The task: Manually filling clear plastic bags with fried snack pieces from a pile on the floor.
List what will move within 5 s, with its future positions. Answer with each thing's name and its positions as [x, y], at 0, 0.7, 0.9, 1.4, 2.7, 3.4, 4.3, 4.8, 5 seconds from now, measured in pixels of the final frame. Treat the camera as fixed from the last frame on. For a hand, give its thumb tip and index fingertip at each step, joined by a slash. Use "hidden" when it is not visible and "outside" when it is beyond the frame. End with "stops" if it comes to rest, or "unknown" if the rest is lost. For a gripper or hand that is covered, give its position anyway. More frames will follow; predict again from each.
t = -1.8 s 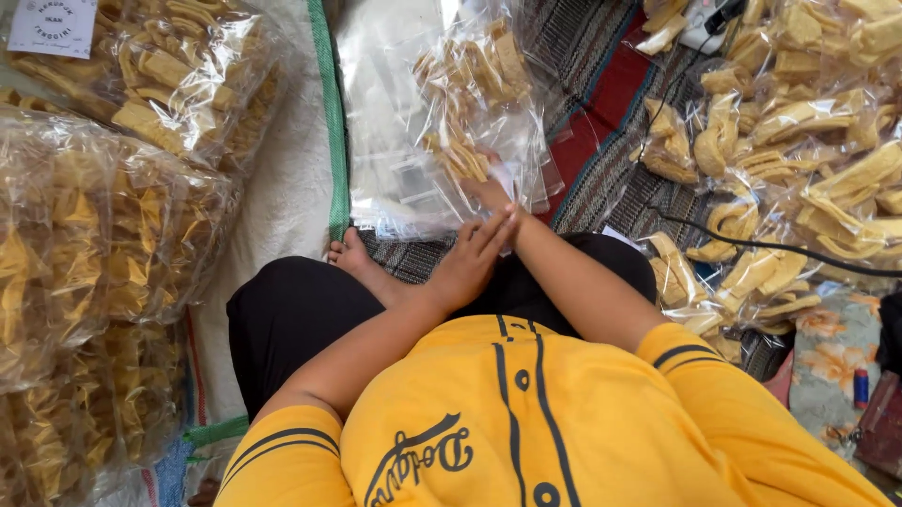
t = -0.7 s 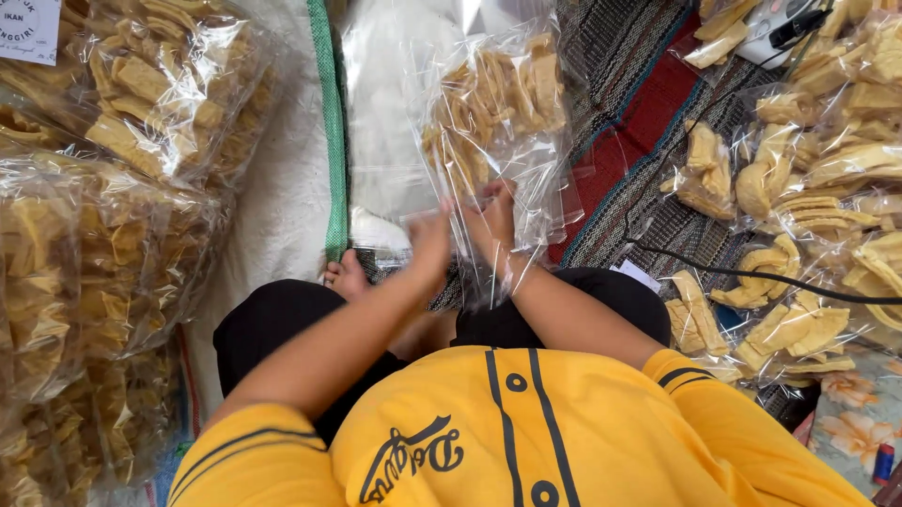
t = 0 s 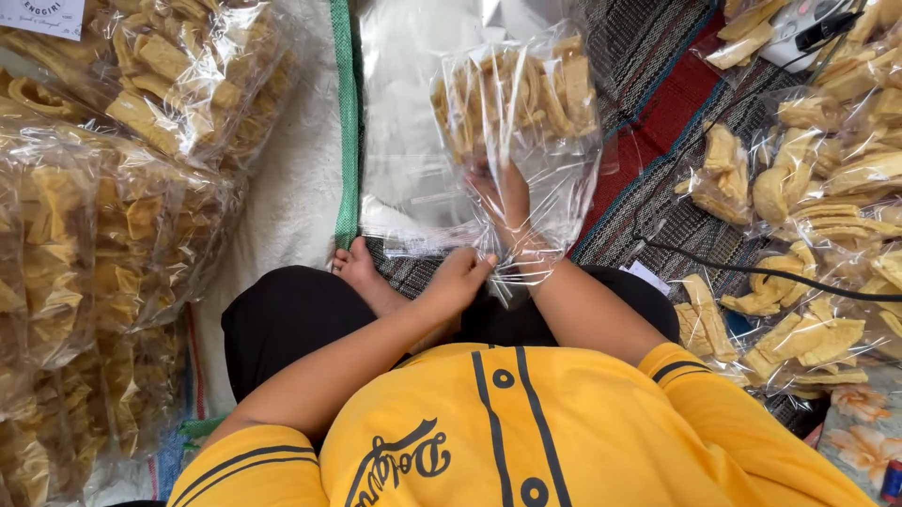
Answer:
large clear plastic bag of snack packets: [519, 144] [473, 161] [474, 164] [479, 158] [474, 159] [478, 155] [478, 139] [474, 107] [473, 114]
left hand: [494, 258]/[478, 275] [495, 290]/[474, 309] [481, 191]/[461, 205] [483, 154]/[478, 112] [476, 163]/[468, 120] [569, 189]/[570, 182] [465, 276]/[452, 270] [442, 255]/[426, 243] [430, 253]/[426, 245]
right hand: [465, 174]/[480, 160] [476, 193]/[469, 187] [466, 194]/[471, 186] [477, 183]/[485, 175] [499, 150]/[503, 144] [538, 134]/[534, 127] [449, 189]/[446, 178] [456, 197]/[473, 153] [478, 275]/[505, 220]

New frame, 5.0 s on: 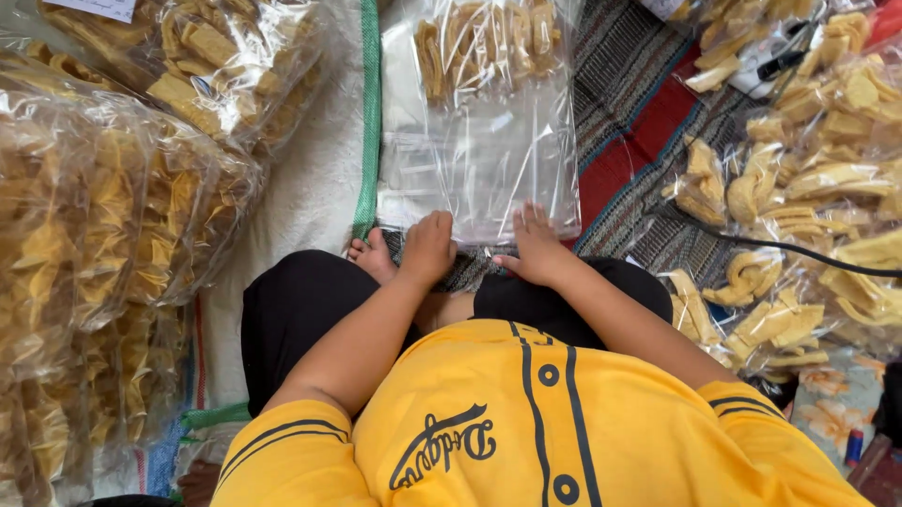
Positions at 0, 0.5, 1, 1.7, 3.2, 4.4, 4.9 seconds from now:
large clear plastic bag of snack packets: [496, 113] [504, 136] [498, 145] [498, 145] [502, 100] stops
small packet of curled crackers: [747, 277] [747, 277] [763, 260] [670, 321] [504, 101] stops
left hand: [450, 241]/[447, 233] [455, 251]/[431, 246] [453, 282]/[439, 277] [460, 236]/[487, 225] [489, 231]/[526, 222] [468, 234]/[491, 223] [473, 236]/[496, 220]
right hand: [493, 263]/[516, 214] [670, 289]/[659, 271] [721, 264]/[743, 256] [698, 355]/[694, 313] [478, 149]/[505, 125] [486, 159]/[500, 118] [487, 168]/[496, 126]

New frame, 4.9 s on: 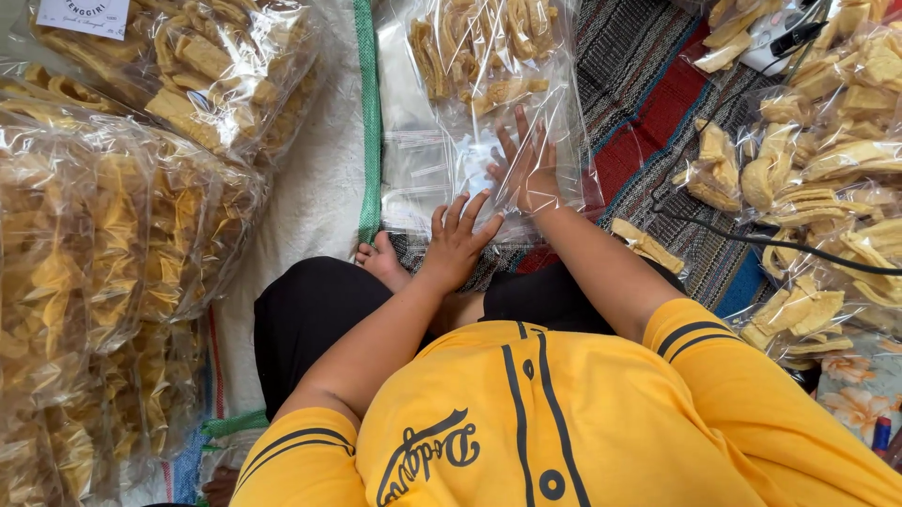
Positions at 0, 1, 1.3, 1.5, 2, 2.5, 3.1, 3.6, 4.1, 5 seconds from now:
large clear plastic bag of snack packets: [496, 101] [509, 123] stops
small packet of flat cracker strips: [647, 245] [647, 245] [640, 241] [664, 248] [550, 227] [484, 257] [496, 249] [499, 253] [499, 253] [497, 246]
small packet of long crackers: hidden hidden hidden hidden hidden hidden [836, 302] outside stops
small packet of thick curved crackers: hidden hidden hidden hidden hidden hidden hidden [690, 321] [679, 310] [641, 295]
left hand: [476, 236]/[498, 219] [495, 251]/[515, 229] [482, 256]/[514, 239] [500, 253]/[523, 233] [562, 254]/[548, 228] [499, 285]/[482, 254] [507, 284]/[496, 252] [511, 283]/[499, 258] [511, 284]/[498, 258] [524, 273]/[499, 231]
right hand: [487, 166]/[495, 122] [684, 253]/[707, 239] [662, 274]/[675, 271] [692, 273]/[711, 270] [604, 284]/[586, 265] [688, 229]/[710, 210] [872, 318]/outside [713, 287]/[732, 287] [666, 368]/[689, 297] [656, 335]/[663, 280]

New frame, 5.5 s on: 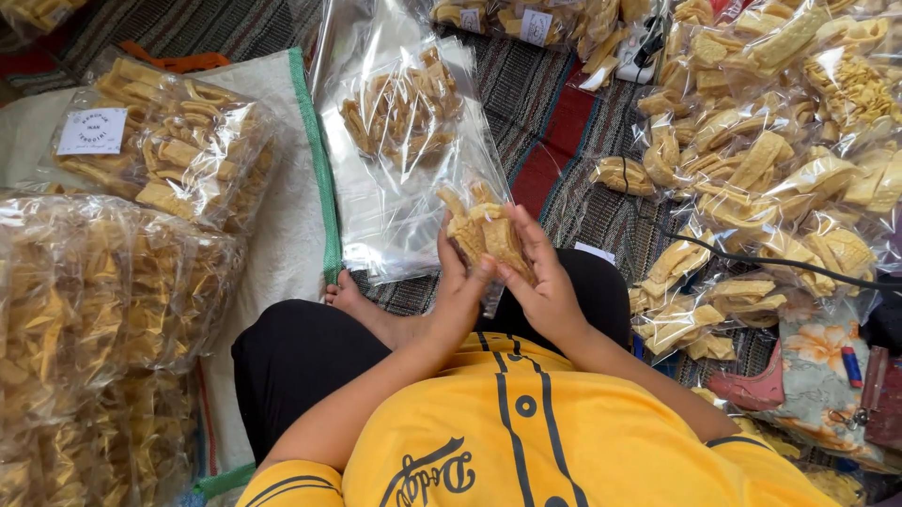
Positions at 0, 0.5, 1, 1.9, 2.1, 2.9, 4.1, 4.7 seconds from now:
small packet of flat cracker strips: [468, 230] [479, 242] [491, 243] [498, 245] [504, 243] [486, 239] [572, 246] [553, 242]
small packet of thick curved crackers: [499, 237] [546, 210] [527, 228] [515, 236] [518, 235] [513, 229] [588, 237] [567, 232]
left hand: [503, 250]/[451, 206] [473, 252]/[459, 218] [475, 250]/[478, 230] [503, 275]/[522, 265] [490, 259]/[454, 218] [484, 253]/[450, 219] [411, 263]/[422, 234] [440, 270]/[430, 256]
right hand: [496, 268]/[519, 204] [541, 249]/[561, 213] [532, 254]/[538, 221] [521, 277]/[519, 235] [504, 277]/[525, 227] [524, 257]/[523, 229] [579, 269]/[607, 238] [561, 274]/[577, 227]

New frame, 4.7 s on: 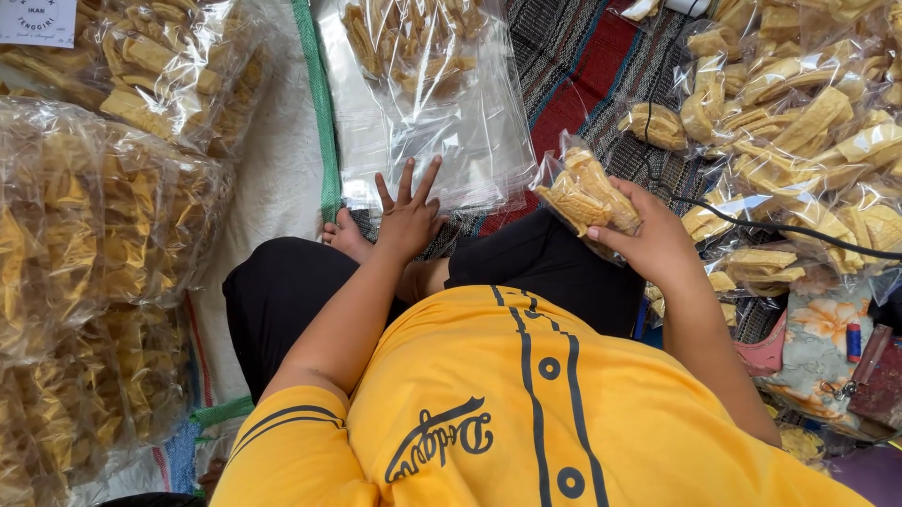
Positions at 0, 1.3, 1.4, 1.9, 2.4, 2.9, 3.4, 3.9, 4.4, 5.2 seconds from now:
large clear plastic bag of snack packets: [433, 82] [433, 82] [433, 82] [435, 85] [437, 91] [437, 77] [442, 79] [449, 92] [446, 90] [451, 99]
small packet of flat cracker strips: [581, 197] [575, 197] [576, 197] [576, 197] [474, 217] [471, 149] [477, 115] [488, 119] stops
small packet of thick curved crackers: [598, 187] [590, 188] [591, 189] [592, 189] [488, 210] [481, 140] [491, 108] [500, 115] stops
left hand: [447, 216]/[436, 200] [452, 224]/[438, 192] [444, 223]/[429, 194] [427, 208]/[437, 174] [421, 189]/[447, 166] [438, 194]/[468, 172] [447, 212]/[479, 193] [442, 194]/[438, 202] [422, 199]/[420, 207] [354, 216]/[340, 203]
right hand: [589, 235]/[611, 183] [584, 230]/[606, 182] [586, 231]/[607, 182] [582, 232]/[610, 181] [490, 237]/[495, 196] [477, 159]/[473, 162] [471, 127]/[505, 116] [489, 167]/[502, 171] [504, 150]/[514, 157] [604, 270]/[597, 242]

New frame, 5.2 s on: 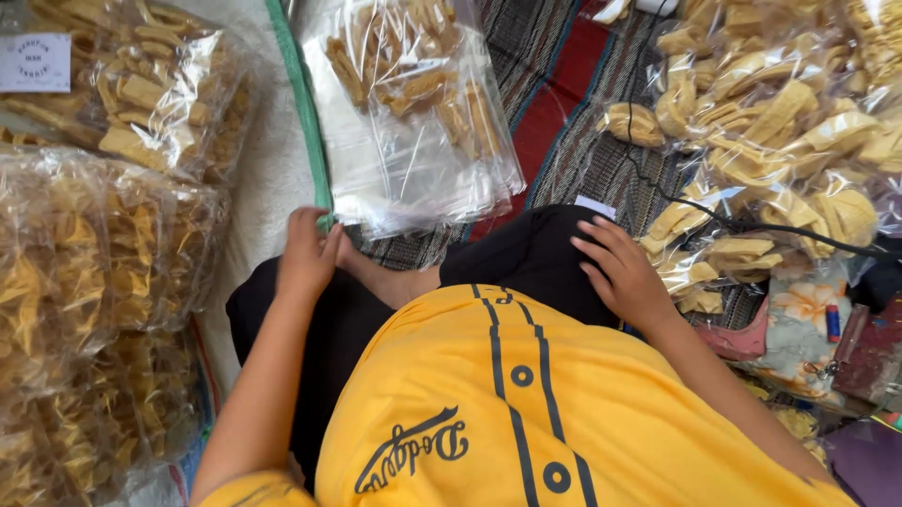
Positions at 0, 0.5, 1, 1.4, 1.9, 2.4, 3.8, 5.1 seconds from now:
small packet of pale crackers: [675, 223] [675, 223] [675, 223] [675, 223] [675, 223] [675, 223] [672, 215] [447, 243]
left hand: [339, 227]/[326, 216] [251, 381]/[251, 368] [261, 367]/[261, 352] [274, 356]/[275, 342] [282, 348]/[285, 335] [313, 335]/[299, 312] [315, 322]/[304, 298] [426, 225]/[443, 213]
right hand: [579, 265]/[570, 239] [672, 345]/[660, 323] [655, 342]/[644, 322] [642, 334]/[633, 312] [636, 327]/[626, 312] [633, 312]/[625, 306] [622, 248]/[623, 231] [479, 301]/[460, 247]

